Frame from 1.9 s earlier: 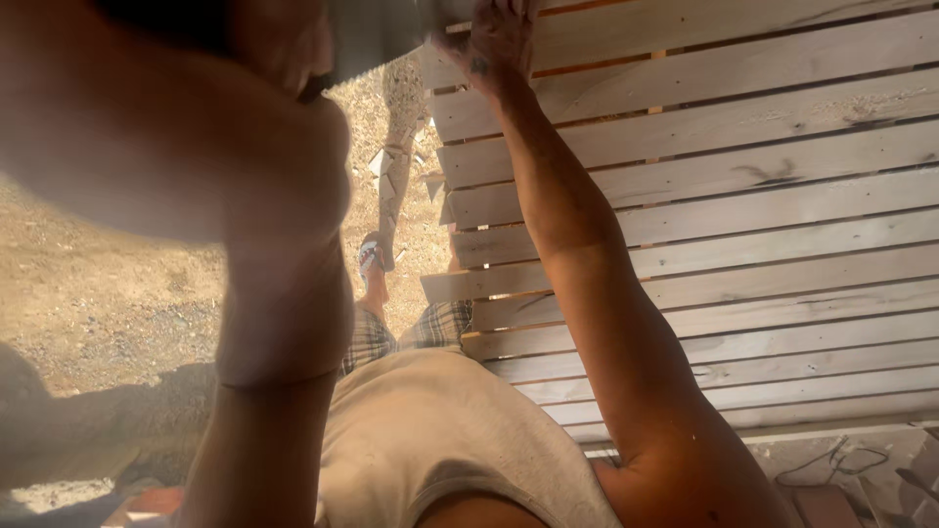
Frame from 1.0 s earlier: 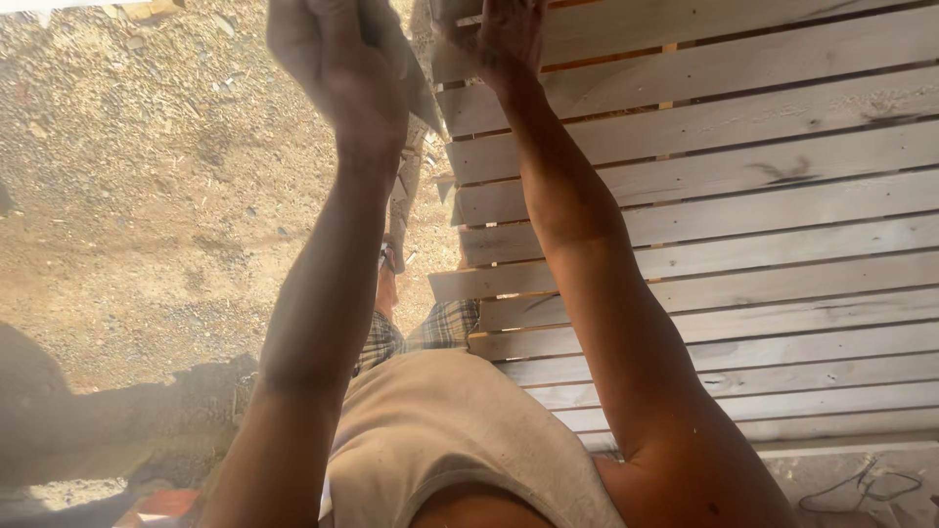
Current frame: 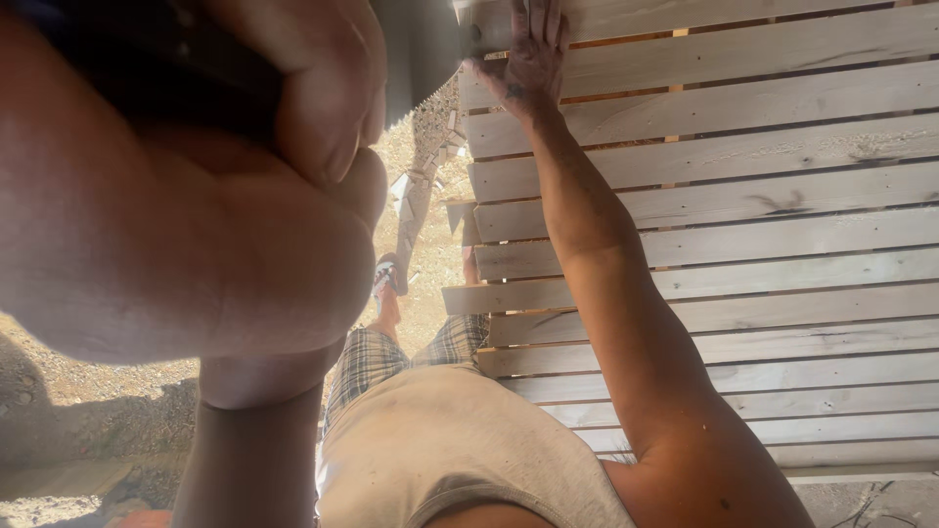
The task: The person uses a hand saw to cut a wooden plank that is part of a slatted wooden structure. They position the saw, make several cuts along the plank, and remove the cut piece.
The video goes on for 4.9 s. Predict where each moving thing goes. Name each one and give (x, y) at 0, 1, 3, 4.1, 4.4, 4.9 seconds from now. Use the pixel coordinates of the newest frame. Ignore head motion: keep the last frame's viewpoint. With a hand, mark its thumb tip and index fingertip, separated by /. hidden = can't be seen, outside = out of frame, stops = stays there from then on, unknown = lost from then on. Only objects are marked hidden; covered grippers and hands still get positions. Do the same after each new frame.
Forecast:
hand saw with black handle: (315, 66) (457, 35) (483, 27) outside outside (522, 1)
left hand: (219, 20)/(306, 10) outside/(419, 1) outside outside outside outside

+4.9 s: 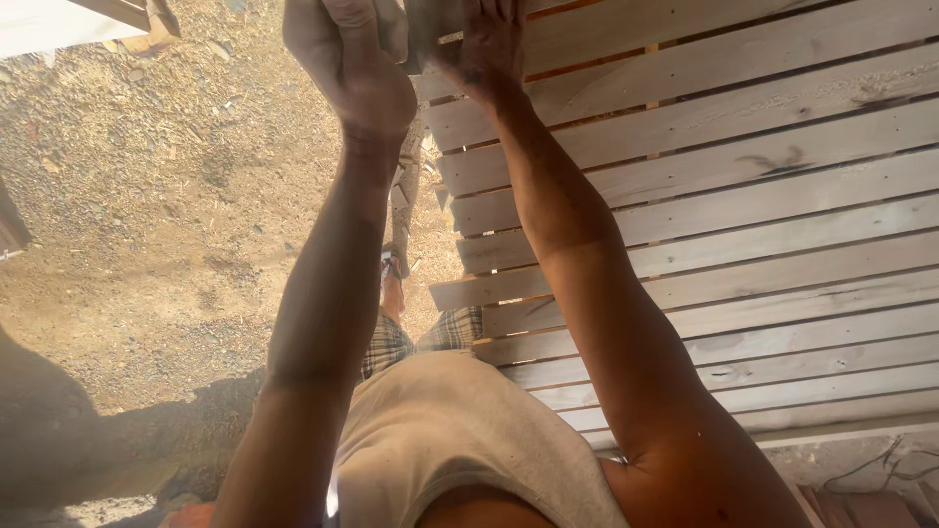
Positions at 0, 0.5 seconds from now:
hand saw with black handle: (403, 29) (378, 45)
left hand: outside (264, 7)/(331, 17)

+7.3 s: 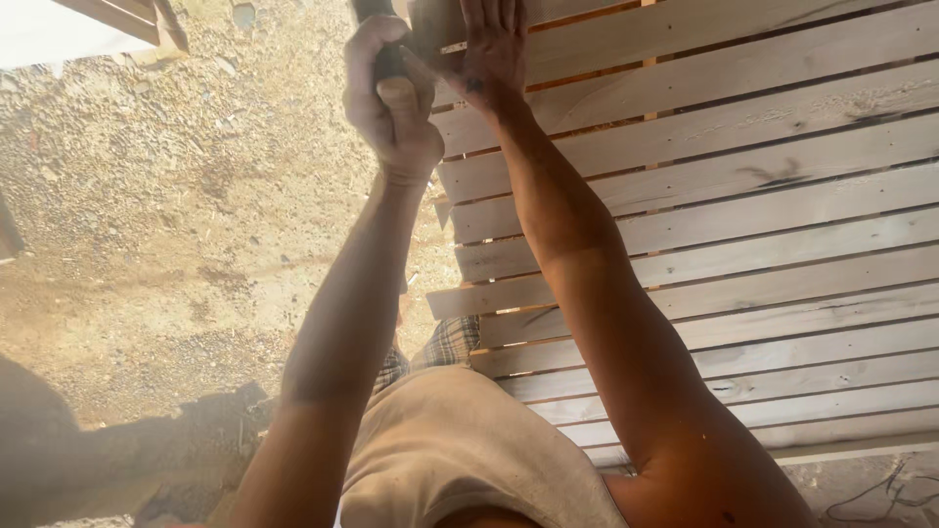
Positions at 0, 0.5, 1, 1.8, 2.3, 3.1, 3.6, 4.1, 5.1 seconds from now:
hand saw with black handle: (387, 44) (409, 17) (415, 32) (325, 80) (395, 68) (403, 76) (397, 60) (333, 129) (381, 102)
left hand: (353, 54)/outside (349, 23)/outside (384, 37)/outside (372, 120)/(376, 62) (395, 118)/(398, 148) (393, 119)/(412, 80) (390, 164)/(406, 96) (375, 179)/(399, 137) (379, 207)/(395, 156)

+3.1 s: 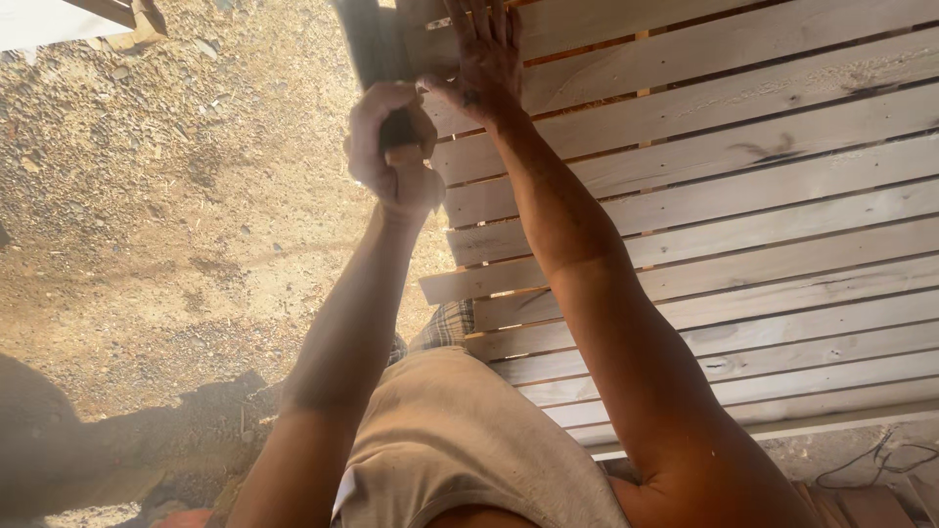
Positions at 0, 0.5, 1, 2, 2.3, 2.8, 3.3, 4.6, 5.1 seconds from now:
hand saw with black handle: (384, 62) (378, 45) (314, 119) (363, 90) (379, 85) (333, 145) (378, 68) (193, 120) (268, 75)
left hand: (376, 107)/(394, 66) (374, 154)/(389, 83) (360, 170)/(383, 126) (365, 198)/(379, 146) (392, 174)/(394, 139) (388, 187)/(395, 141) (373, 161)/(393, 102) (224, 193)/(260, 73) (256, 161)/(279, 35)

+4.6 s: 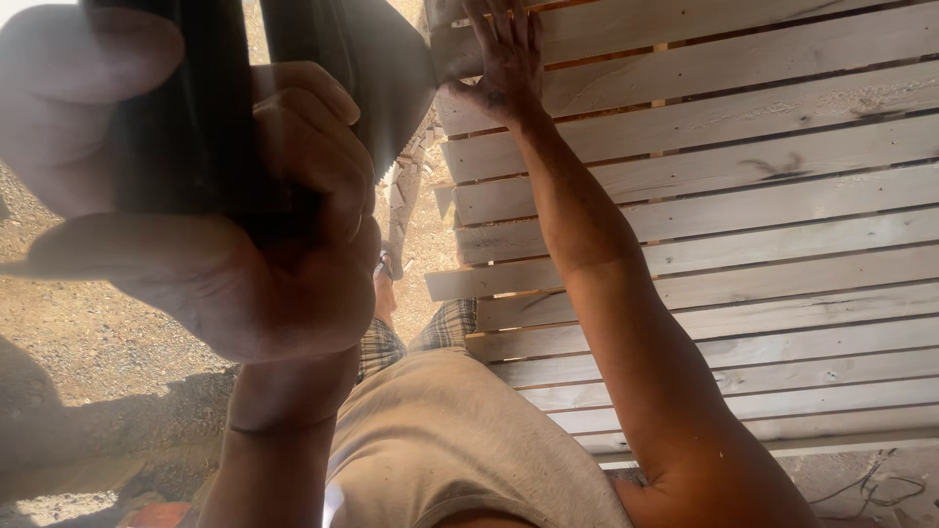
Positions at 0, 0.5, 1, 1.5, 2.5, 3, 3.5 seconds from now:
hand saw with black handle: (257, 81) (329, 44) (401, 53) (385, 50) (329, 71) (406, 87) (407, 45)
left hand: (282, 152)/(320, 43) (312, 125)/(339, 9) (336, 97)/(369, 4) (342, 133)/(377, 28) (374, 148)/(406, 48) (359, 123)/(394, 33) (384, 112)/(422, 15)
right hand: (448, 88)/outside (449, 79)/outside (451, 84)/(465, 8) (447, 85)/(466, 3) (450, 83)/(466, 4) (452, 91)/(461, 16) (447, 83)/(468, 6)

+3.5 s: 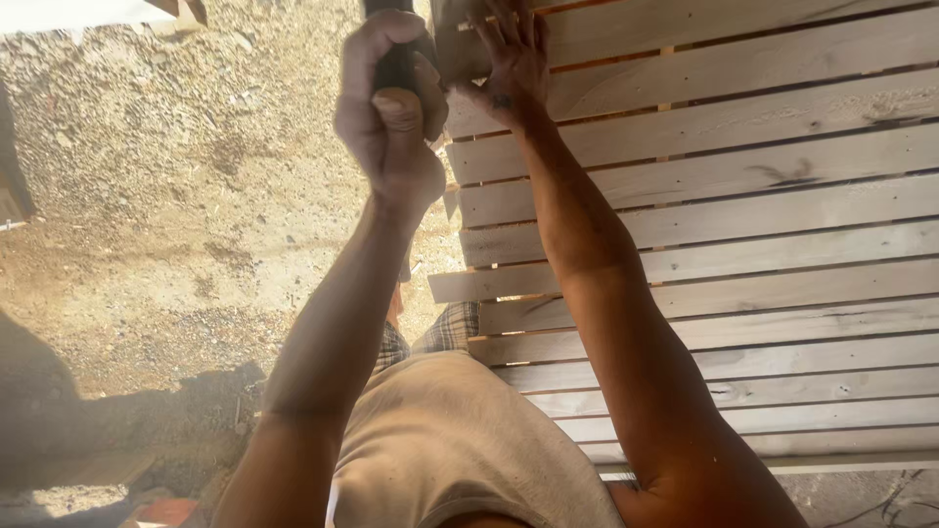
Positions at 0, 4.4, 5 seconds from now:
hand saw with black handle: (396, 44) (278, 131) (323, 142)
left hand: (372, 107)/(412, 16) (178, 118)/(221, 73) (319, 209)/(300, 124)
right hand: (452, 86)/(473, 11) (455, 89)/(480, 27) (456, 106)/(472, 48)

